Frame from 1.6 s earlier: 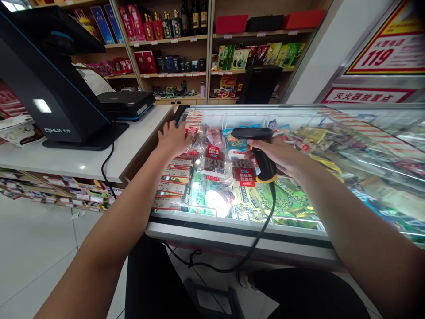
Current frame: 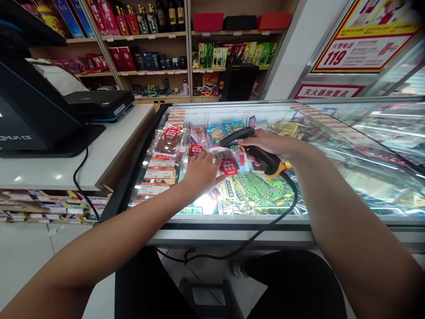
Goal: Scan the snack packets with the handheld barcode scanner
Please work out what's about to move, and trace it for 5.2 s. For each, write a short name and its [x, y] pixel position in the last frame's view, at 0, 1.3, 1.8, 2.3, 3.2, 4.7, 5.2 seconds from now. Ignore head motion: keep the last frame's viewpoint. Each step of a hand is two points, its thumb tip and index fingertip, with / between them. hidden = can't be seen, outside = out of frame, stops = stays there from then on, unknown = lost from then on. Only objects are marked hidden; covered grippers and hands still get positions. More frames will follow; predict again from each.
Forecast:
black and yellow barcode scanner: [256, 151] hidden hidden [231, 127] [235, 143] hidden [275, 140]
clear snack packet with red label: hidden hidden hidden [218, 155] [177, 129] [165, 139] [165, 139]
clear snack packet with red label: hidden hidden hidden [262, 148] hidden hidden [256, 157]
clear snack packet with red label: [228, 162] [211, 150] stops
clear snack packet with red label: [197, 154] [193, 164] stops
left hand: [226, 175]/[219, 161] [225, 179]/[225, 165] [234, 154]/[234, 149] [222, 142]/[212, 139] [184, 125]/[175, 128] [196, 154]/[198, 143] [206, 160]/[209, 151]

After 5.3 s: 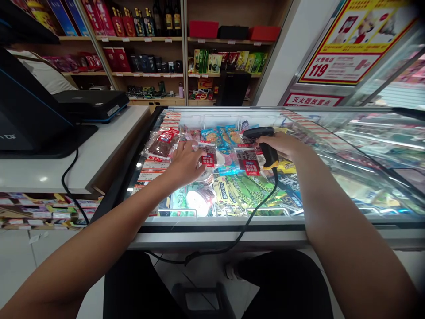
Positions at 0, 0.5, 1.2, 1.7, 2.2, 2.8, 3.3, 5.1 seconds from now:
black and yellow barcode scanner: [266, 144] [260, 128] [232, 144] [235, 140] [234, 140] [266, 137] [263, 143] [231, 142]
clear snack packet with red label: [247, 160] [229, 151] [192, 131] [194, 130] [193, 130] [182, 149] [184, 145] hidden
clear snack packet with red label: hidden hidden hidden hidden hidden [252, 143] [247, 143] [191, 129]
left hand: [203, 164]/[204, 156] [219, 163]/[213, 155] [191, 135]/[188, 146] [192, 136]/[187, 147] [192, 136]/[189, 147] [176, 140]/[173, 137] [201, 163]/[207, 156] [193, 133]/[189, 130]
right hand: [254, 143]/[258, 143] [253, 125]/[241, 125] [220, 146]/[225, 150] [221, 144]/[228, 146] [220, 144]/[227, 148] [259, 132]/[262, 138] [252, 141]/[255, 142] [217, 147]/[225, 149]

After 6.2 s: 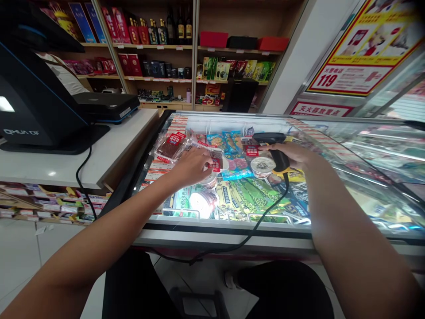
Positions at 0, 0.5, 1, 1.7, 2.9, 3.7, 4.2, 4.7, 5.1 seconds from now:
black and yellow barcode scanner: hidden [265, 142] [244, 144] [239, 148] [239, 155] [239, 155] [239, 155] [234, 146] [208, 141]
clear snack packet with red label: [247, 141] [232, 135] [193, 123] [199, 130] [192, 161] stops
left hand: [211, 168]/[212, 168] [213, 160]/[212, 158] [198, 133]/[191, 136] [198, 140]/[193, 140] [203, 135]/[175, 87] [153, 103]/[181, 135] [174, 110]/[183, 145] [221, 156]/[213, 169] [220, 146]/[216, 157]

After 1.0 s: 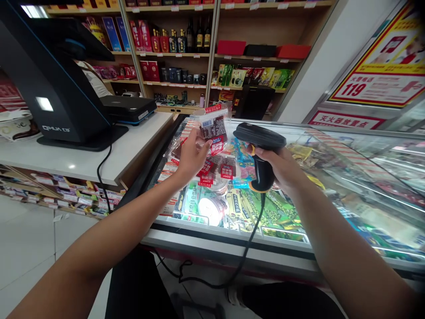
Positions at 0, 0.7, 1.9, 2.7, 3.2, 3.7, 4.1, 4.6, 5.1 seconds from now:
black and yellow barcode scanner: [262, 152] [256, 156] [255, 164] [255, 164] [255, 164] [249, 154] [224, 148] [190, 128] [192, 128]
clear snack packet with red label: [214, 129] [217, 136] [209, 167] stops
left hand: [214, 139]/[206, 141] [212, 146]/[208, 145] [220, 141]/[196, 94] [174, 108]/[198, 140] [193, 116]/[199, 150] [236, 163]/[226, 176] [236, 153]/[230, 164] [188, 106]/[198, 128] [192, 107]/[197, 130]
right hand: [248, 150]/[249, 147] [241, 155]/[246, 160] [256, 146]/[296, 98] [329, 116]/[298, 154] [295, 124]/[278, 153] [241, 168]/[246, 167] [218, 163]/[218, 152] [222, 153]/[225, 150] [218, 151]/[220, 152]

